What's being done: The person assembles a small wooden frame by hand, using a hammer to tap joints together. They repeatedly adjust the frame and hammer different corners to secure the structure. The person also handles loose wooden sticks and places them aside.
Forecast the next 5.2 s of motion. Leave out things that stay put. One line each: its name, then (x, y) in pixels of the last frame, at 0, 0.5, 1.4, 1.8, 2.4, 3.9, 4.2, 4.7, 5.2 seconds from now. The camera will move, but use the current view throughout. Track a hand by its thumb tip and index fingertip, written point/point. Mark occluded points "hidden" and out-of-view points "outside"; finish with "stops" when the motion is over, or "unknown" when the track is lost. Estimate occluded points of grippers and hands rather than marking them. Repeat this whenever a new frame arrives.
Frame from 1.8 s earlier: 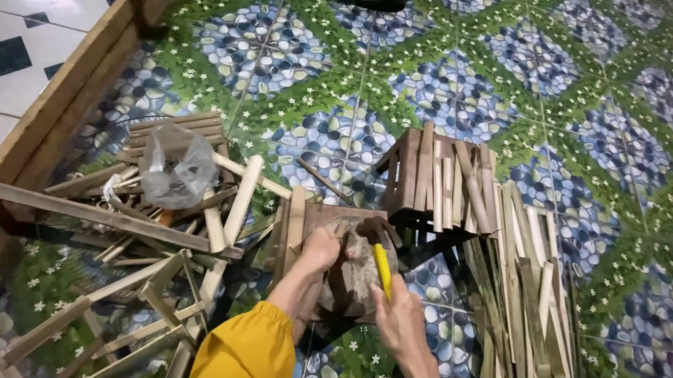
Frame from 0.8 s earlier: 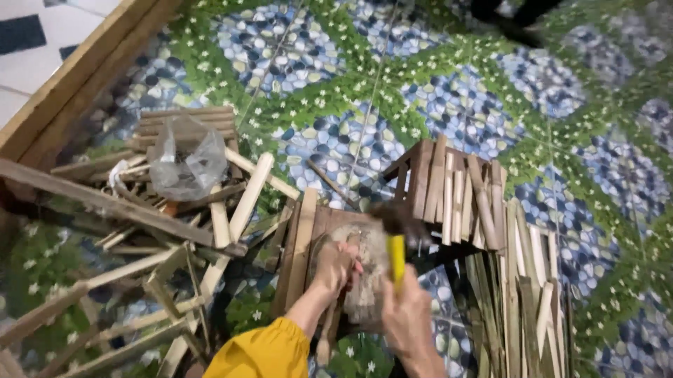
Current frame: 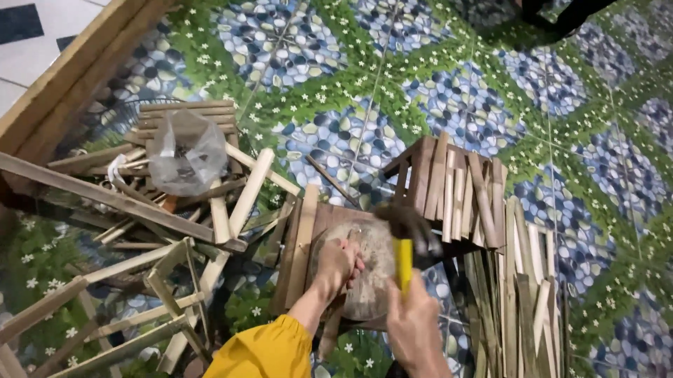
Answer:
claw hammer with yellow and black handle: (405, 269) (403, 269) (392, 263) (387, 266) (394, 265) (374, 288) stops
small wooden slat frame: (116, 308) (116, 308) (116, 308) (116, 308) (116, 308) (73, 347) (120, 319) (86, 330) outside
short brown bamboo slat: (336, 310) (331, 307) (340, 302) (348, 301) (348, 300) outside outside outside outside
left hand: (354, 250)/(358, 256) (361, 237)/(360, 258) (351, 250)/(358, 256) (356, 245)/(362, 252) (352, 247)/(363, 250) (82, 354)/(90, 351) (5, 348)/outside outside outside
right hand: (390, 285)/(391, 282) (391, 285)/(392, 286) (380, 271)/(383, 275) (377, 279)/(385, 281) (383, 277)/(390, 283) (114, 341)/(110, 329) (142, 323)/(161, 291) (143, 310)/(141, 311) outside

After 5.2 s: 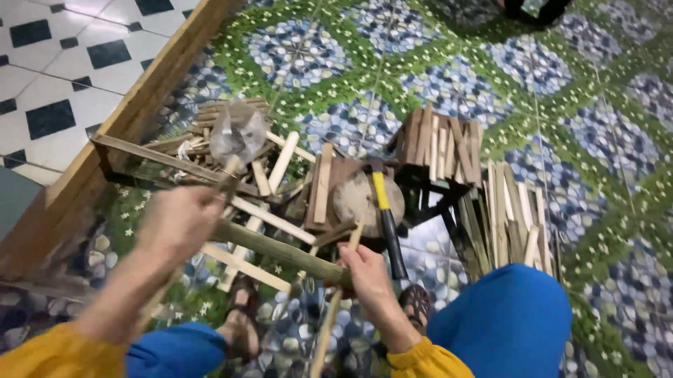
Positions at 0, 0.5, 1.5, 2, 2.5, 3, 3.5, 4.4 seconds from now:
small wooden slat frame: (268, 252) (328, 291) (336, 294) (329, 294) (322, 293) (327, 282) (325, 291) (327, 290)
short brown bamboo slat: (195, 231) hidden hidden (327, 268) (334, 262) (332, 262) (332, 264) (337, 258)
left hand: (222, 202)/(226, 204) (288, 276)/(288, 281) (294, 277)/(289, 281) (353, 265)/(350, 250) (366, 258)/(364, 259) (355, 264)/(357, 255) (365, 272)/(361, 260) (370, 262)/(371, 267)
right hand: (342, 247)/(334, 254) (375, 276)/(377, 277) (376, 275)/(379, 279) (374, 281)/(372, 280) (376, 286)/(376, 287) (376, 272)/(382, 278) (375, 284)/(376, 282) (380, 284)/(380, 291)

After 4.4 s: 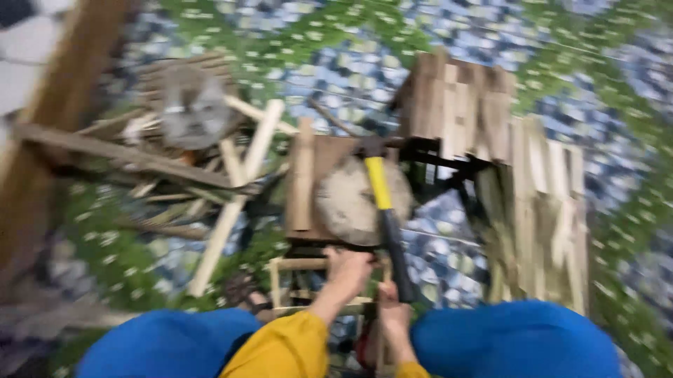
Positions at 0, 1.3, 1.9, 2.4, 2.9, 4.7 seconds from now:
claw hammer with yellow and black handle: (384, 207) (381, 207) (450, 300) (414, 341) (409, 341) hidden
left hand: (368, 267)/(370, 272) (364, 266)/(368, 273) (372, 264)/(376, 266) (365, 265)/(380, 266) (371, 262)/(378, 270) (361, 261)/(377, 257)
right hand: (381, 285)/(383, 288) (381, 263)/(397, 240) (424, 310)/(426, 326) (400, 369)/(413, 362) (394, 367)/(405, 362) unknown

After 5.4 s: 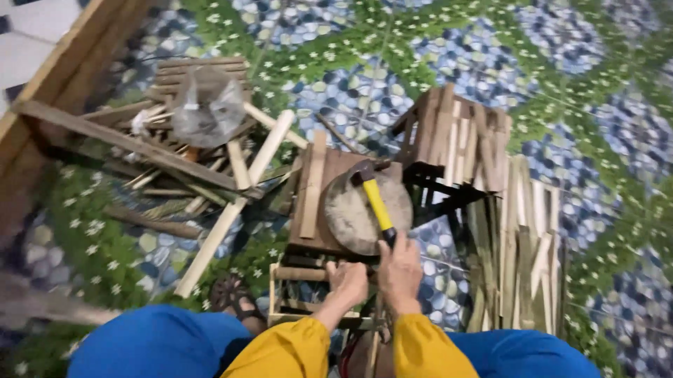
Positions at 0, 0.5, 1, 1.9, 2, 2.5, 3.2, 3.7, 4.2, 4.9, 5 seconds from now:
claw hammer with yellow and black handle: (384, 223) (388, 226) (388, 226) (388, 226) (388, 226) (388, 226) (387, 272) (324, 300) (331, 302) (325, 305) (321, 298)
small wooden slat frame: (316, 307) (314, 307) (320, 312) (326, 313) (326, 313) (325, 313) (336, 313) (328, 305) (319, 307) (325, 303) (332, 302)
short brown bamboo slat: (321, 275) (325, 277) (322, 269) (325, 272) (324, 271) (325, 273) (332, 272) (341, 273) (338, 269) (342, 271) (344, 271)
left hand: (354, 284)/(360, 283) (363, 274)/(363, 274) (267, 282)/(267, 269) (288, 272)/(281, 264) (288, 272)/(280, 252) (291, 272)/(289, 259) (294, 271)/(277, 257) (293, 269)/(282, 266) (288, 267)/(280, 265) (293, 271)/(284, 265) (293, 273)/(285, 265)
right hand: (382, 244)/(398, 234) (372, 294)/(370, 271) (369, 283)/(367, 269) (378, 287)/(371, 271) (380, 288)/(371, 272) (370, 277)/(374, 268) (373, 274)/(379, 278) (317, 311)/(330, 316) (323, 317)/(335, 313) (319, 317)/(329, 319) (317, 318)/(330, 319)

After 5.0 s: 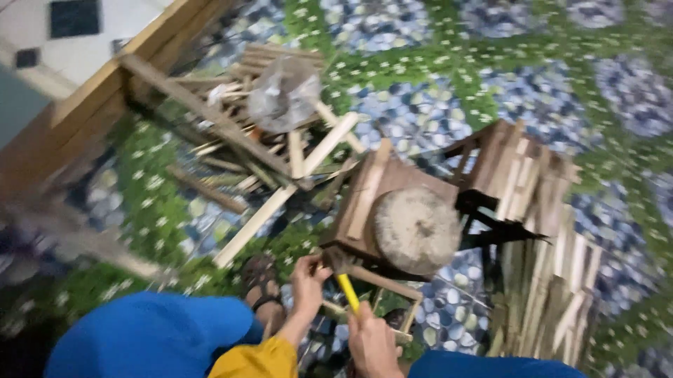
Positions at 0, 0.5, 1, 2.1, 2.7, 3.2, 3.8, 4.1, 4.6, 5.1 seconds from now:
claw hammer with yellow and black handle: (352, 300) (437, 363) (416, 356) (440, 245) stops
small wooden slat frame: (360, 307) (362, 320) (357, 319) (355, 322) (348, 348) (348, 341) (279, 319) (286, 300) (284, 307) (283, 315)
short brown bamboo slat: (376, 279) (370, 281) (368, 280) (369, 285) (350, 343) outside (284, 361) (294, 343) (293, 362) (297, 373)
left hand: (327, 270)/(321, 260) (329, 270)/(337, 262) (329, 269)/(324, 254) (330, 259)/(323, 270) (292, 310)/(295, 310) (245, 368)/(246, 330) (218, 364)/(222, 336) (236, 347)/(233, 312) (230, 346)/(237, 345) (232, 354)/(229, 343)
right hand: (347, 318)/(359, 323) (420, 367)/(427, 374) (411, 366)/(414, 372) (425, 314)/(426, 317) (426, 352)/(401, 367) outside/(431, 377) (351, 352)/(347, 328) (350, 326)/(345, 311) (352, 340)/(351, 331) (352, 354)/(352, 353)

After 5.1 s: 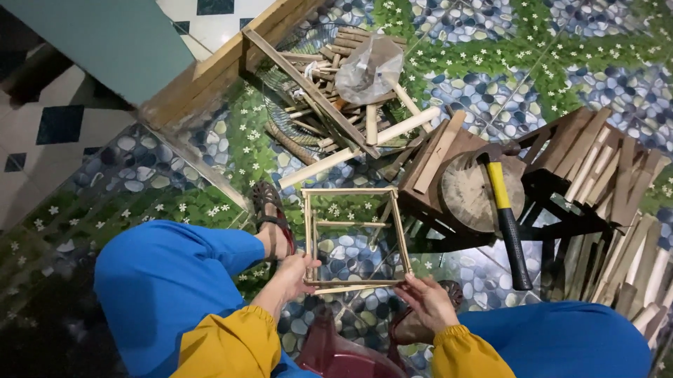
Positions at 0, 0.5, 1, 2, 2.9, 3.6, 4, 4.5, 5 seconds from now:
small wooden slat frame: (352, 236) (358, 250) (356, 252) (374, 259) (381, 257) (385, 258) (387, 254) (390, 250) (412, 232)
short brown bamboo slat: (357, 282) (361, 302) (367, 285) (367, 285) (367, 285) (367, 285) (385, 279) (413, 270) (452, 257)
left hand: (309, 257)/(305, 254) (320, 284)/(324, 281) (327, 291)/(323, 288) (327, 247)/(321, 238) (354, 228)/(351, 213) (356, 223)/(346, 208) (351, 227)/(343, 214) (361, 227)/(342, 204) (423, 267)/(439, 249)
right hand: (407, 275)/(407, 277) (348, 317)/(345, 315) (390, 291)/(393, 297) (426, 264)/(427, 257) (431, 243)/(435, 239) (419, 267)/(415, 271) (360, 320)/(364, 303) (385, 319)/(385, 326) (467, 265)/(465, 255)

